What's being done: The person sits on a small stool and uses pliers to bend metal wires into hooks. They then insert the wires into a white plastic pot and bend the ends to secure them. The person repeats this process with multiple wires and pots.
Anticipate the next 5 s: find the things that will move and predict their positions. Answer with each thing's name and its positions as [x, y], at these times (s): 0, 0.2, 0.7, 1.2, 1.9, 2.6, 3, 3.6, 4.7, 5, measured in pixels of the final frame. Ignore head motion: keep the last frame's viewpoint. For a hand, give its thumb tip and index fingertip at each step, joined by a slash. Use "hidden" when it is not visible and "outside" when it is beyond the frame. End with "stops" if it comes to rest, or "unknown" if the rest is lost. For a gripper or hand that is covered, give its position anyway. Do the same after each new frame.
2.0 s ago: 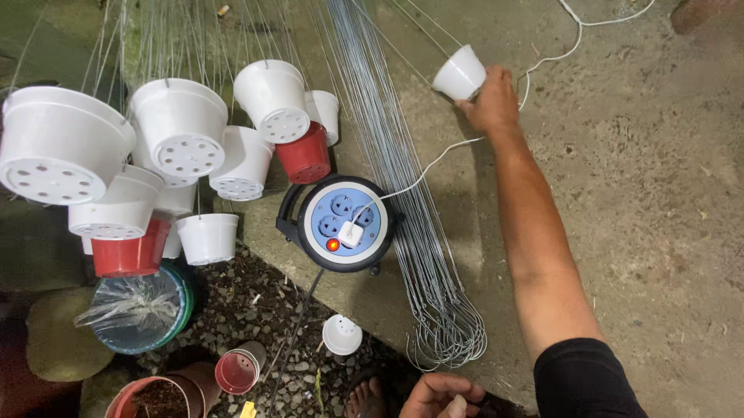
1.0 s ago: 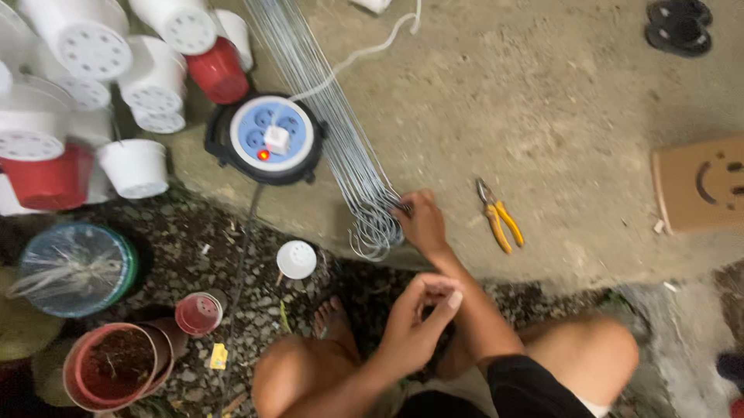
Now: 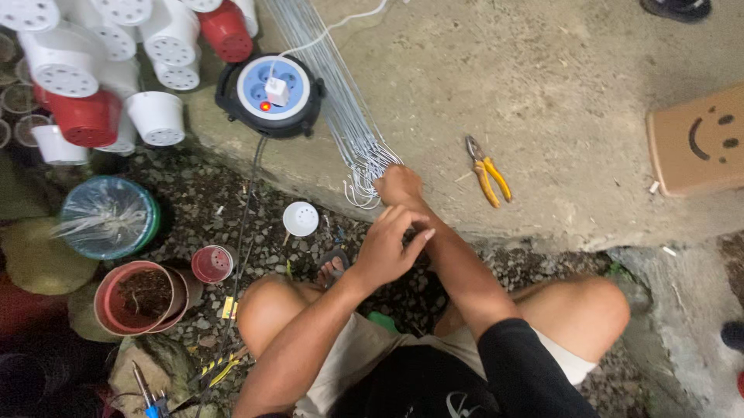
three-strand wire hanger with hook: hidden hidden hidden [373, 137] [357, 126] [544, 257] outside [450, 179] [466, 196] [457, 194]
left hand: [430, 234]/[424, 223] [424, 241]/[418, 227] [368, 208]/[358, 189] [353, 206]/[365, 192] [386, 227]/[394, 213] [501, 240]/[523, 236] [679, 325]/[711, 317] [428, 207]/[433, 139] [503, 172]/[530, 127] [482, 169]/[515, 120]
right hand: [372, 175]/[384, 177] [378, 165]/[383, 163] [382, 175]/[383, 175] [378, 186]/[380, 187] [374, 198]/[384, 201] outside outside [444, 209]/[429, 204] [452, 223]/[457, 219] [454, 226]/[461, 221]

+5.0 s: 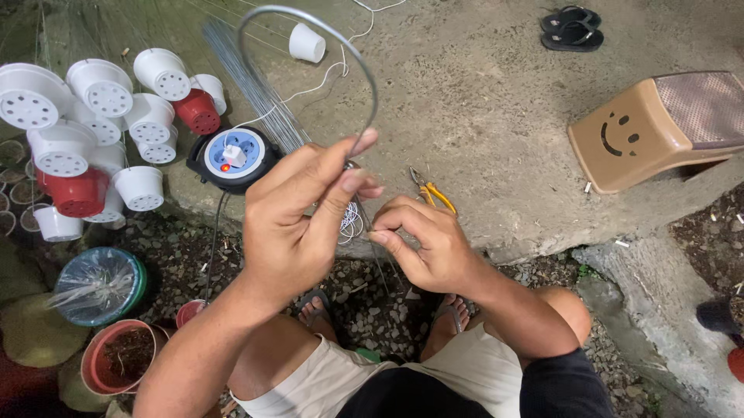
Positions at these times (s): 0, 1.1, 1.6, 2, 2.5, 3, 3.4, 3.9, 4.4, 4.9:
three-strand wire hanger with hook: [358, 202] [357, 218] [349, 213] [337, 206] [351, 216] [352, 208] [353, 193] [391, 184] [409, 169] [389, 192]
left hand: [356, 175]/[364, 135] [374, 195]/[364, 167] [354, 195]/[354, 179] [336, 184]/[335, 177] [349, 195]/[351, 161] [347, 184]/[349, 166] [350, 144]/[352, 104] [384, 140]/[403, 117] [385, 223]/[388, 209] [375, 250]/[372, 233]
right hand: [376, 234]/[382, 229] [358, 246]/[377, 236] [361, 235]/[369, 231] [358, 234]/[365, 227] [367, 247]/[374, 242] [366, 256]/[371, 251] [373, 297]/[372, 289] [391, 291]/[387, 289] [404, 227]/[399, 223] [380, 174]/[376, 172]

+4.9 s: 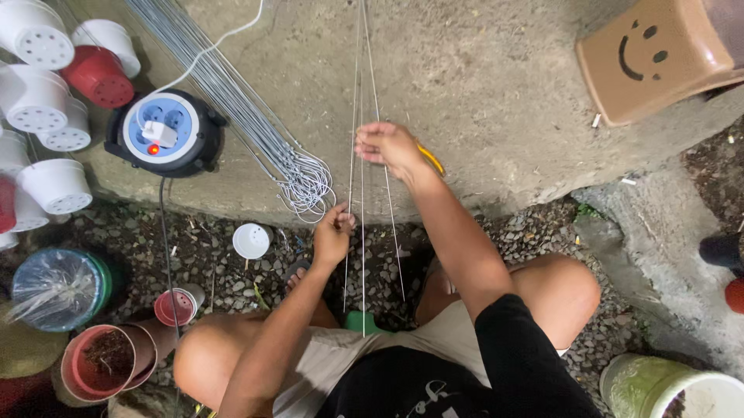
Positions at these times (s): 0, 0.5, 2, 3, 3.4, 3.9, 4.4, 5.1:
three-strand wire hanger with hook: [365, 145] [368, 144] [374, 222] [379, 224] [381, 225] [377, 224] [374, 223] [373, 200]
yellow-handled pliers: [428, 157] hidden [432, 326] [434, 327] [431, 335] [426, 323] [425, 315] [449, 206]
left hand: [357, 211]/[352, 192] [362, 243]/[374, 236] [380, 297]/[390, 298] [384, 300]/[393, 299] [381, 302]/[391, 307] [383, 310]/[392, 311] [380, 309]/[389, 308] [381, 307]/[387, 300]
right hand: [351, 126]/[346, 123] [350, 100]/[347, 100] [446, 354]/[434, 329] [450, 354]/[451, 337] [440, 359]/[437, 334] [440, 337]/[442, 301] [444, 307]/[443, 292] [446, 220]/[460, 200]

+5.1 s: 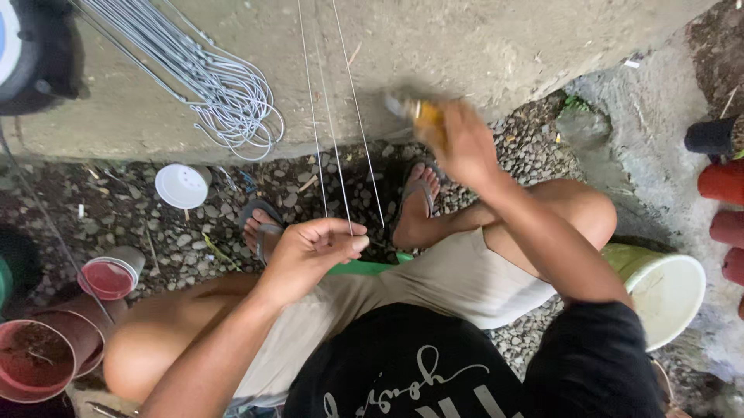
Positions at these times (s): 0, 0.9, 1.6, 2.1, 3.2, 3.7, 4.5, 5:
three-strand wire hanger with hook: [331, 116] [321, 85] [327, 77] [342, 102] [345, 150] [349, 159] stops
yellow-handled pliers: [425, 114] [417, 62] [417, 62] [417, 62] [439, 210] [416, 267] stops
left hand: [358, 244]/[364, 234] [347, 230]/[353, 215] [310, 196]/[314, 186] [350, 219]/[362, 209] [355, 247]/[364, 227] stops
right hand: [420, 132]/[436, 105] [346, 161]/[318, 178] [360, 165]/[355, 164] [343, 178]/[337, 182] [443, 247]/[450, 236] [433, 294]/[415, 266] [431, 292]/[425, 274] [430, 295]/[427, 277]

